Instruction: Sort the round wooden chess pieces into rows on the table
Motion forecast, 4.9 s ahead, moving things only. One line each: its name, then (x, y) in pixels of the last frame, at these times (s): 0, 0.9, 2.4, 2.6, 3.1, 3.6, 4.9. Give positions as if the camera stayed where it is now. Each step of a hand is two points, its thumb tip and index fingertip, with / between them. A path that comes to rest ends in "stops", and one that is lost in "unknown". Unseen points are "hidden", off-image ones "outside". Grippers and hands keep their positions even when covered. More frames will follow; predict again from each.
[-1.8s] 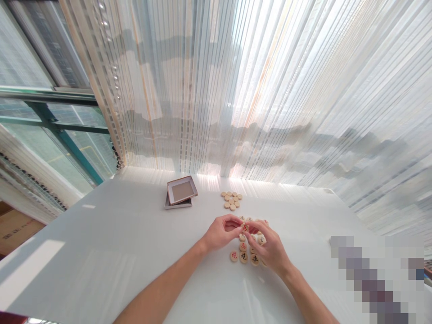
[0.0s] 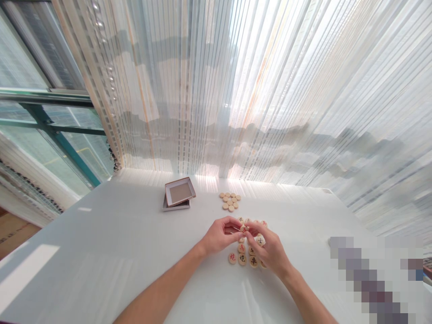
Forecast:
round wooden chess piece with red character: (244, 229) (245, 228) (238, 223) (240, 224) (245, 228) (238, 223) (233, 221)
left hand: (245, 235)/(243, 228) (245, 234)/(244, 228) (241, 224)/(237, 222) (242, 225)/(240, 226) (246, 233)/(247, 227) (239, 225)/(238, 222) (234, 223)/(238, 222)
right hand: (248, 234)/(244, 226) (250, 232)/(245, 226) (265, 222)/(262, 217) (256, 229)/(252, 224) (248, 235)/(246, 230) (261, 224)/(258, 221) (261, 223)/(257, 221)

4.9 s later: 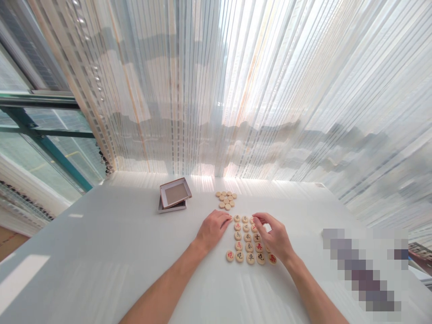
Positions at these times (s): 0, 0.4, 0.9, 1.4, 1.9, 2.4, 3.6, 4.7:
round wooden chess piece with red character: (221, 205) (221, 205) (221, 205) (221, 205) (220, 209) hidden (240, 226) (241, 226)
left hand: (230, 221)/(235, 219) (230, 220)/(235, 217) (229, 221)/(234, 216) (221, 218)/(226, 206) (219, 215)/(224, 211) (218, 214)/(220, 215) (240, 226)/(238, 222) (241, 228)/(241, 222)
right hand: (256, 219)/(253, 218) (256, 220)/(252, 219) (255, 219)/(253, 219) (255, 220)/(252, 219) (254, 220)/(252, 220) (254, 221)/(251, 221) (242, 233)/(238, 226) (245, 230)/(238, 222)

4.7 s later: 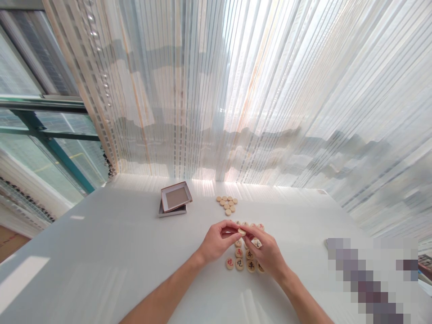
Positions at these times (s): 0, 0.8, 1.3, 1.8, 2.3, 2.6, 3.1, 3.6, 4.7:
left hand: (242, 234)/(241, 229) (242, 234)/(243, 231) (241, 232)/(243, 229) (242, 235)/(244, 229) (242, 238)/(245, 228) (241, 238)/(244, 228) (242, 244)/(248, 234) (241, 242)/(247, 233) (241, 239)/(245, 234)
right hand: (245, 236)/(238, 228) (243, 240)/(240, 240) (243, 240)/(241, 233) (244, 237)/(240, 232) (244, 237)/(239, 231) (245, 237)/(238, 228) (245, 236)/(242, 241) (246, 234)/(240, 236) (243, 241)/(239, 240)

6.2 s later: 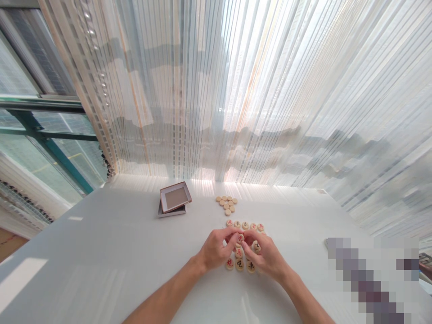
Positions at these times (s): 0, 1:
left hand: (239, 236)/(246, 234) (243, 247)/(249, 234)

